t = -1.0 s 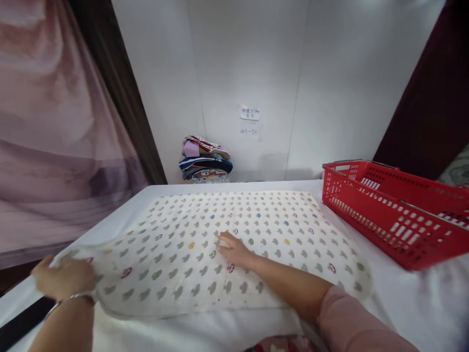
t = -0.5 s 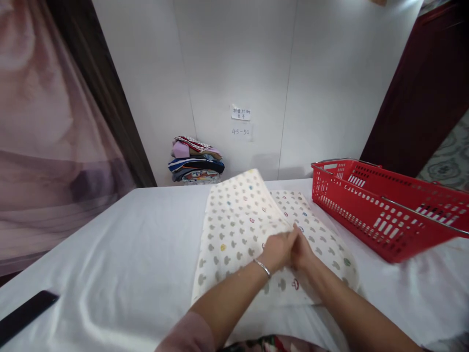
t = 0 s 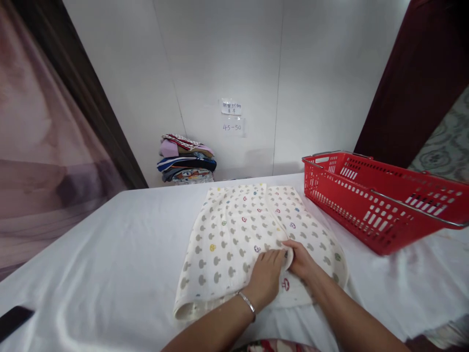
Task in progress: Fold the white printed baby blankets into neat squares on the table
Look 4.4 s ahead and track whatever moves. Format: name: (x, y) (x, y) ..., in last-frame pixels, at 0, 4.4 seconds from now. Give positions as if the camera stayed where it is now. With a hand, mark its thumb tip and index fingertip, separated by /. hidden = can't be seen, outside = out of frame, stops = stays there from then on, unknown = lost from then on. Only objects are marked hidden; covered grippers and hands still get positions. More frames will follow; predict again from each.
left hand: (274, 272)/(286, 251) (191, 294)/(204, 279)
right hand: (280, 241)/(278, 245) (292, 244)/(294, 243)

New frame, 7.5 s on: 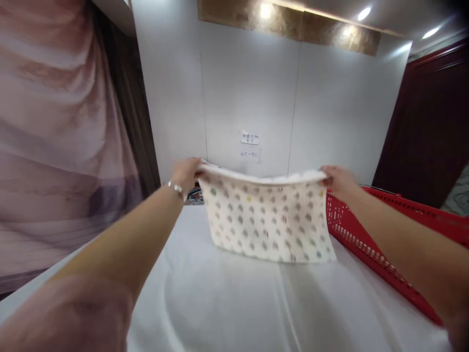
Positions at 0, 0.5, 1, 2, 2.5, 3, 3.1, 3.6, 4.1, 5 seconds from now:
white mushroom-print baby blanket: (265, 215) (241, 217) (230, 262) (224, 269) (226, 265) (228, 258) (226, 262) (227, 257) (228, 261) (223, 266)
left hand: (199, 156)/(205, 168) (174, 213)/(174, 209) unknown
right hand: (323, 169)/(321, 172) (302, 225)/(301, 226) (292, 298)/(296, 308) (289, 268)/(287, 268) (275, 222)/(277, 222) unknown

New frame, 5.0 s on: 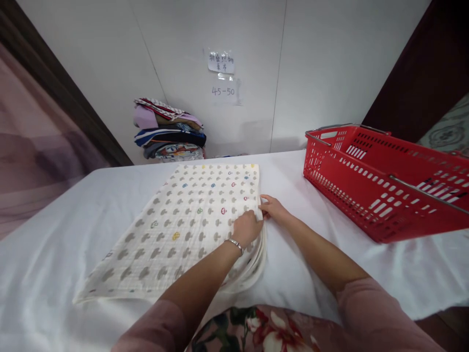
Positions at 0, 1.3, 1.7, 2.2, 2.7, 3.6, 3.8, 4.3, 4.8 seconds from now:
left hand: (261, 221)/(254, 219) (253, 220)/(253, 220) (251, 219)/(250, 217) (250, 220)/(250, 217) (251, 220)/(251, 217) (256, 222)/(258, 220) (257, 223)/(259, 220) (261, 226)/(261, 220) (263, 226)/(262, 225)

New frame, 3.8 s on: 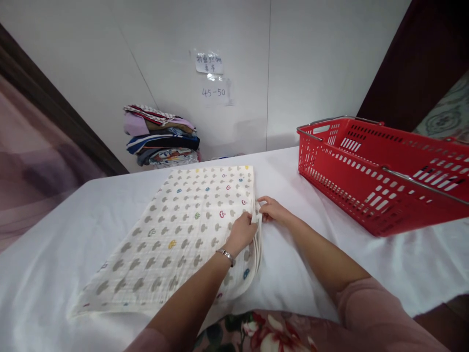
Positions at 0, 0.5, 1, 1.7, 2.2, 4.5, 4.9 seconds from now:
white mushroom-print baby blanket: (188, 229) (188, 228) (189, 227) (191, 231) (188, 235) (196, 265) (164, 133)
left hand: (253, 226)/(255, 222) (257, 228)/(258, 222) (259, 228)/(258, 227) (257, 253)/(256, 243) (255, 274)/(262, 255) unknown
right hand: (260, 213)/(256, 202) (256, 210)/(257, 196) (258, 212)/(256, 197) (254, 222)/(255, 200) (257, 218)/(258, 196) (304, 178)/(301, 179) (271, 56)/(273, 51)

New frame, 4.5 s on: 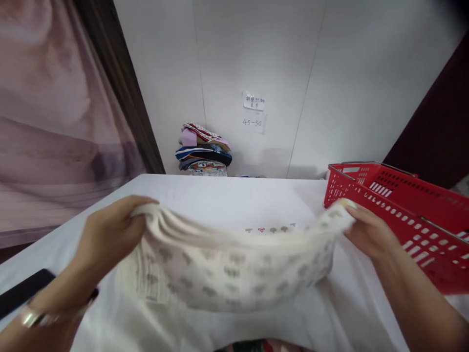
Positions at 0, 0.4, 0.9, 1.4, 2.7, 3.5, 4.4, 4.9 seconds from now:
white mushroom-print baby blanket: (234, 264) (233, 150) (231, 202) (227, 217) (228, 218) (225, 218) (225, 218) (236, 218)
right hand: (344, 207)/(341, 208) (324, 112)/(327, 109) (285, 232)/(287, 233) (277, 264)/(278, 266) (285, 227)/(280, 227) (276, 201)/(279, 203) (280, 198)/(283, 198) (267, 215)/(267, 209)

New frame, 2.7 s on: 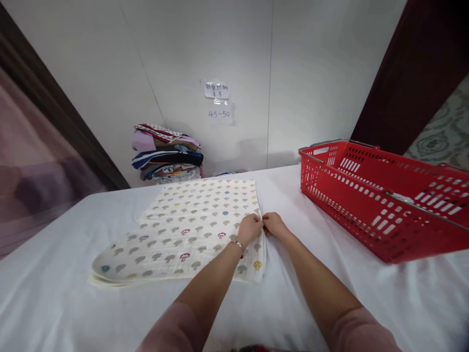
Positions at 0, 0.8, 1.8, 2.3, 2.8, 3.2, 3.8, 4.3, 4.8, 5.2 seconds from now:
white mushroom-print baby blanket: (199, 230) (197, 229) (198, 229) (210, 227) (210, 230) (200, 231) (201, 232) (203, 230) stops
left hand: (259, 224)/(261, 226) (266, 235)/(264, 231) (266, 237)/(268, 236) (258, 277)/(260, 261) (133, 287)/(141, 281) (98, 275)/(98, 281) (98, 267)/(97, 276) (102, 284)/(100, 282) (109, 277)/(104, 278) (96, 276)/(95, 268)
right hand: (264, 224)/(260, 226) (253, 198)/(257, 199) (257, 194)/(260, 193) (245, 215)/(245, 208) (262, 259)/(254, 245) (257, 293)/(242, 280) (255, 292)/(240, 281) (257, 290)/(240, 281) (258, 291)/(242, 280) (264, 276)/(251, 272)

